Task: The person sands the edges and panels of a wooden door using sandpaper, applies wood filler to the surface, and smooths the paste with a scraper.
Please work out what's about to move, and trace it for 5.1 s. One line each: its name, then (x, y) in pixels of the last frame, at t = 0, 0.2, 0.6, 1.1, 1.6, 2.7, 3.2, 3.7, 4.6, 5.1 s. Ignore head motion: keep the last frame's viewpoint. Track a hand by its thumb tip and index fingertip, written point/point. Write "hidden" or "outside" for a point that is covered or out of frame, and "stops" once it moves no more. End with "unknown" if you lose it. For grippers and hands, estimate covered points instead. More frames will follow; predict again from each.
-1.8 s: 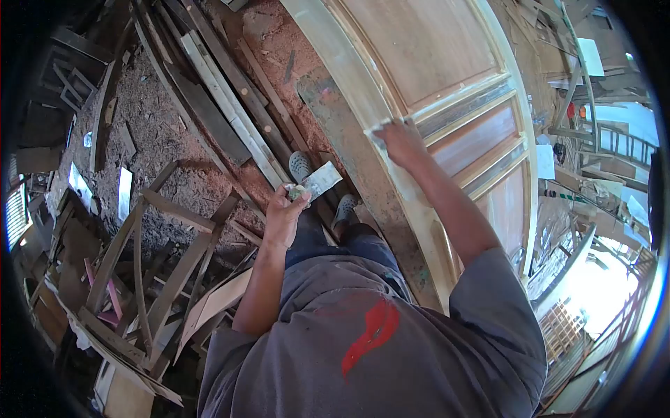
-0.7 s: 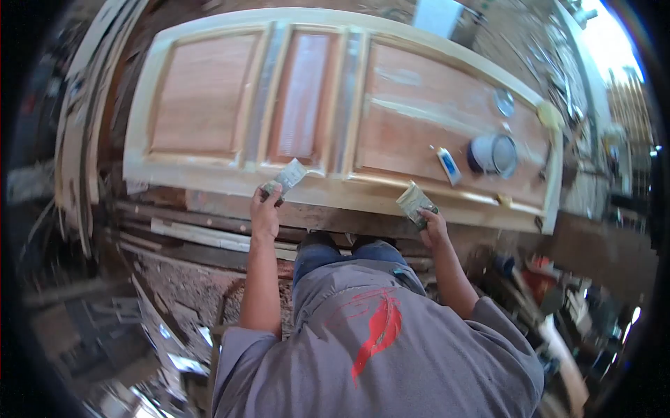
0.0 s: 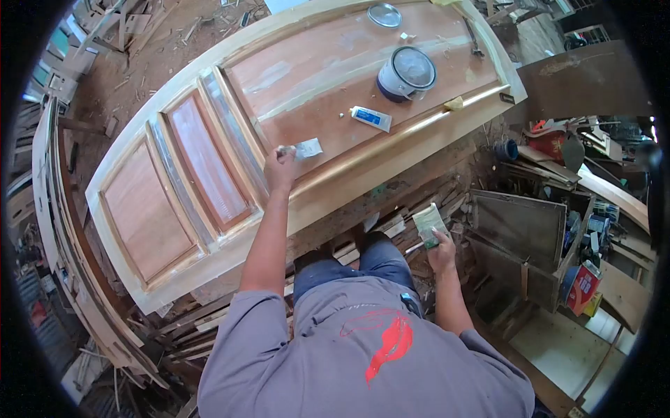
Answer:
wide green-handled scraper: (430, 225) (430, 208) (447, 180) (463, 160) (452, 131) (442, 129) (374, 172) (461, 131) (351, 187) (333, 208)
left hand: (293, 150)/(281, 149) (324, 193)/(298, 177) (411, 216)/(410, 188) (421, 191)/(418, 161) (393, 148)/(388, 153) (340, 105)/(330, 90) (343, 105)/(335, 90) (342, 105)/(334, 92) (333, 120)/(321, 101) (296, 138)/(282, 89)
right hand: (434, 229)/(429, 219) (435, 213)/(429, 205) (451, 185)/(445, 177) (467, 166)/(464, 157) (457, 144)/(452, 130) (447, 131)/(444, 129) (371, 181)/(373, 170) (461, 132)/(458, 133) (350, 196)/(351, 190) (337, 220)/(331, 204)

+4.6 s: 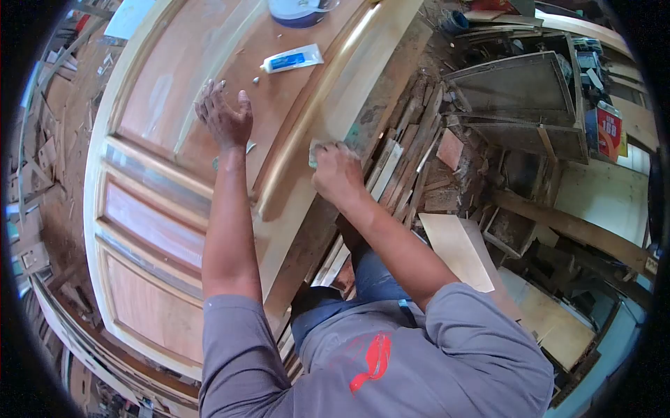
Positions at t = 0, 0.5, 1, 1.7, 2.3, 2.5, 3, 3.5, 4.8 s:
wide green-handled scraper: (317, 154) (313, 193) (338, 115) (363, 61) (302, 161) (279, 212) (273, 259) (319, 228) (251, 322)
left hand: (246, 93)/(218, 83) (221, 142)/(169, 106) (221, 142)/(171, 102) (223, 143)/(168, 110) (223, 142)/(170, 109) (223, 141)/(171, 111) (223, 139)/(172, 109) (224, 139)/(172, 108) (166, 323)/(150, 316)
right hand: (323, 165)/(321, 157) (327, 203)/(307, 191) (351, 134)/(329, 121) (367, 63)/(366, 60) (309, 171)/(307, 159) (285, 220)/(285, 206) (287, 272)/(274, 254) (330, 243)/(317, 225) (257, 329)/(253, 320)

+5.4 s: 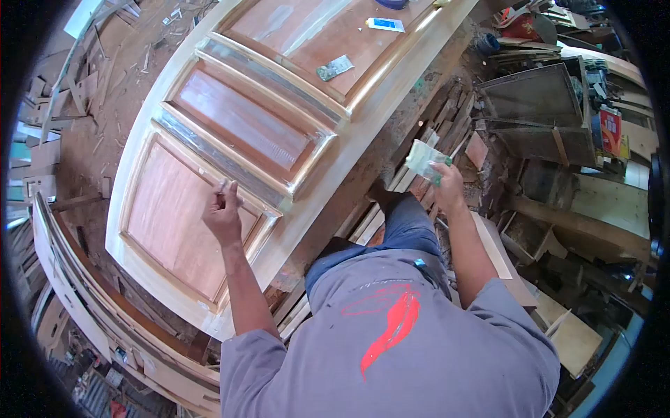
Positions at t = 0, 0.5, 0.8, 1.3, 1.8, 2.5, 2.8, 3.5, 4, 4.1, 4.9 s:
wide green-handled scraper: (427, 161) (472, 106) (489, 89) (511, 79) (473, 2) outside (460, 7) (476, 2) (476, 21) (479, 9) (457, 22)
left hand: (232, 187)/(227, 181) (348, 119)/(346, 142) (392, 82)/(391, 90) (379, 42)/(371, 39) (353, 25)/(346, 26) stops
right hand: (435, 163)/(429, 157) (479, 107)/(474, 103) (495, 91)/(491, 87) (516, 83)/(513, 79) (475, 9)/(470, 0) outside (465, 9)/(460, 8) (486, 12)/(477, 2) (480, 28)/(475, 17) (484, 16)/(479, 8) (463, 27)/(456, 20)

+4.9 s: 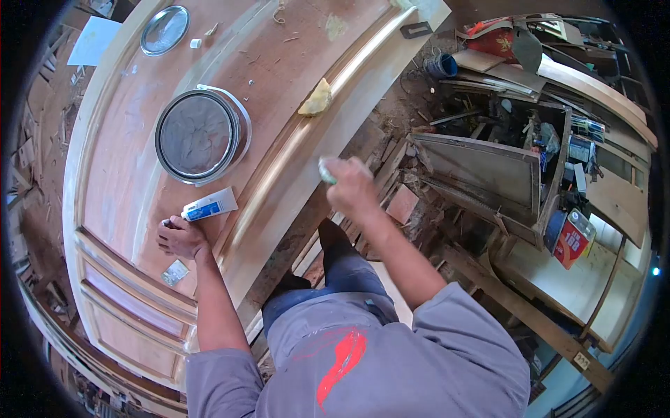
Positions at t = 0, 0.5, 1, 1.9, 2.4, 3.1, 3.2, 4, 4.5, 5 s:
wide green-handled scraper: (327, 170) (393, 84) (371, 92) (358, 89) (288, 191) (351, 99) (339, 114) (356, 119) (286, 208) (350, 139)
right hand: (336, 181)/(327, 163) (399, 101)/(386, 85) (375, 112)/(355, 94) (369, 99)/(356, 86) (294, 199)/(292, 179) (356, 105)/(350, 95) (345, 123)/(338, 112) (357, 133)/(351, 117) (295, 214)/(292, 209) (361, 150)/(351, 138)

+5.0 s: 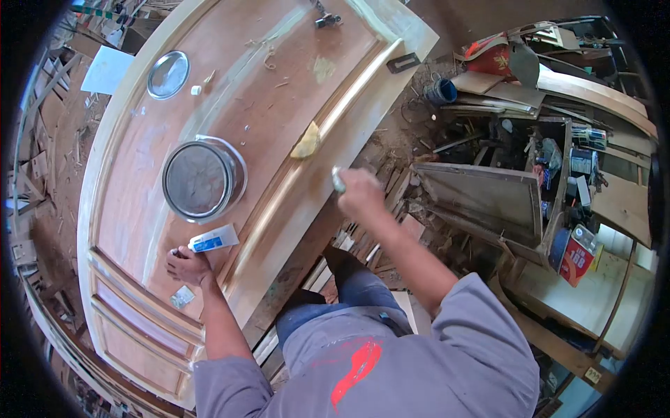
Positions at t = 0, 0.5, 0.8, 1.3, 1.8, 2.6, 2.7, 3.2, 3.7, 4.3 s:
wide green-handled scraper: (338, 180) (433, 161) (472, 170) (481, 120) (471, 73) (473, 67) (475, 66) (436, 27) (448, 39) (413, 57)
dark slotted plane blade: (403, 63) (403, 63) (403, 63) (403, 63) (409, 67) (319, 54) stops
left hand: (181, 247)/(173, 251) (180, 249)/(173, 252) (175, 249)/(171, 252) (384, 158)/(377, 156) (415, 73)/(412, 62) (372, 52)/(365, 37) (421, 70)/(417, 50) (440, 85)/(435, 82) (418, 82)/(417, 80) (429, 110)/(422, 110)
right hand: (349, 190)/(339, 179) (447, 164)/(437, 154) (483, 173)/(477, 163) (490, 123)/(485, 117) (478, 76)/(472, 72) (481, 71)/(476, 66) (483, 70)/(478, 65) (446, 41)/(438, 28) (457, 49)/(446, 36) (423, 64)/(417, 61)

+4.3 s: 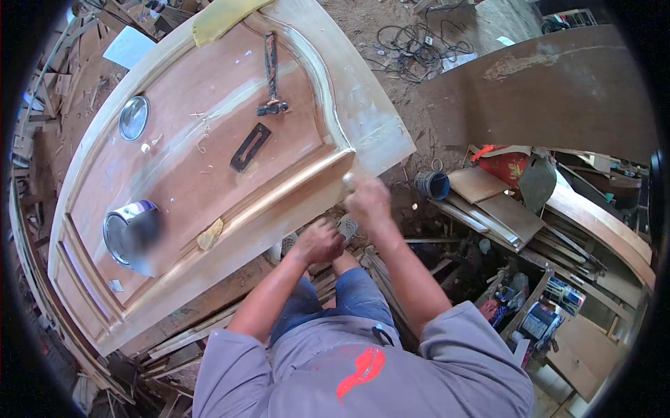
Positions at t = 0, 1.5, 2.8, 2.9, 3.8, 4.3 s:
wide green-handled scraper: (349, 181) (367, 162) (374, 182) (360, 205) (284, 224) (382, 174)
left hand: (342, 245)/(337, 240) (293, 272)/(292, 262) stops
right hand: (354, 194)/(352, 186) (370, 170)/(370, 162) (365, 200)/(370, 177) (356, 218)/(359, 195) (286, 236)/(291, 214) (380, 178)/(380, 174)

